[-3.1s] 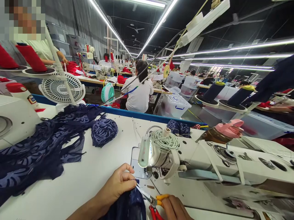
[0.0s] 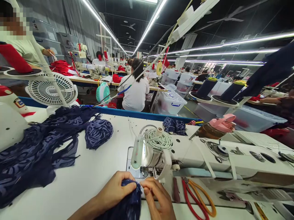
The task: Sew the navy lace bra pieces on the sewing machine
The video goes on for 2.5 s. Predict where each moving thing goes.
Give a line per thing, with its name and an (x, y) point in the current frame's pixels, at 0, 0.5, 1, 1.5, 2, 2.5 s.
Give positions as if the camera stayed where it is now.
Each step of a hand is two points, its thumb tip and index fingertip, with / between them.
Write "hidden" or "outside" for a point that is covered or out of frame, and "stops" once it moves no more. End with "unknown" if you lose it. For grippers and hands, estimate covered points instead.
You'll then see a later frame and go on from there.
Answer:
left hand: (136, 184)/(135, 187) (138, 190)/(136, 193) (137, 184)/(136, 186) (137, 187)/(137, 189) stops
right hand: (146, 189)/(140, 186) (146, 182)/(145, 192) (147, 194)/(143, 195) (144, 191)/(142, 195) stops

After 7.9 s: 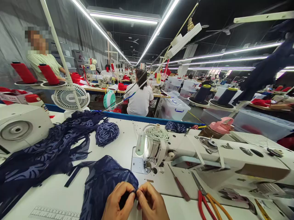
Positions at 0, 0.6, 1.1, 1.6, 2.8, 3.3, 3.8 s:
navy lace bra: (107, 182) (105, 191) (115, 195) (116, 195) (99, 195) (118, 191) (119, 187)
left hand: (133, 189)/(134, 196) (125, 181)/(131, 182) (135, 189)/(137, 190) (135, 192)/(138, 190) (114, 203)/(114, 214) (136, 178)/(140, 180) (138, 172)/(141, 175)
right hand: (136, 188)/(136, 196) (131, 196)/(130, 198) (143, 195)/(141, 198) (143, 192)/(144, 199) (118, 219)/(117, 216) (139, 186)/(143, 192) (141, 175)/(143, 180)

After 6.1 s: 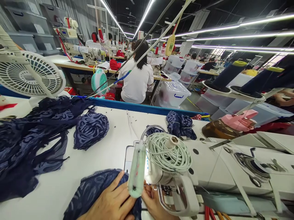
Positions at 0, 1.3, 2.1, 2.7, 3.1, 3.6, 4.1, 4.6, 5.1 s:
navy lace bra: (101, 194) (102, 195) (105, 188) (107, 191) (108, 196) (107, 201) (107, 202) (106, 194) (105, 198)
left hand: (136, 210)/(141, 191) (134, 206)/(142, 190) (138, 197)/(143, 185) (139, 194)/(145, 180) (137, 195)/(145, 183) (137, 200)/(145, 188) (136, 201)/(145, 189) (135, 198)/(145, 188) (140, 218)/(143, 205)

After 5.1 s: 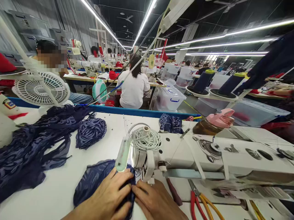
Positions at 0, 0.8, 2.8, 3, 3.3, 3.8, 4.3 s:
navy lace bra: (102, 185) (103, 177) stops
left hand: (131, 200)/(133, 190) (133, 206)/(135, 184) (128, 193)/(135, 176) (128, 191)/(136, 174) (127, 192)/(134, 176) (128, 188)/(135, 174) (127, 176)/(134, 170)

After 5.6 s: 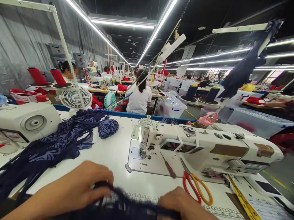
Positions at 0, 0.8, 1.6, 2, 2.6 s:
navy lace bra: (124, 207) (139, 178) stops
left hand: (107, 190)/(108, 189) (135, 200)/(138, 176) (137, 186)/(138, 173) (136, 171)/(137, 167) (136, 167)/(136, 168)
right hand: (160, 213)/(157, 212) (146, 180)/(141, 175) (146, 172)/(139, 168) (145, 170)/(144, 171) (143, 167)/(141, 166)

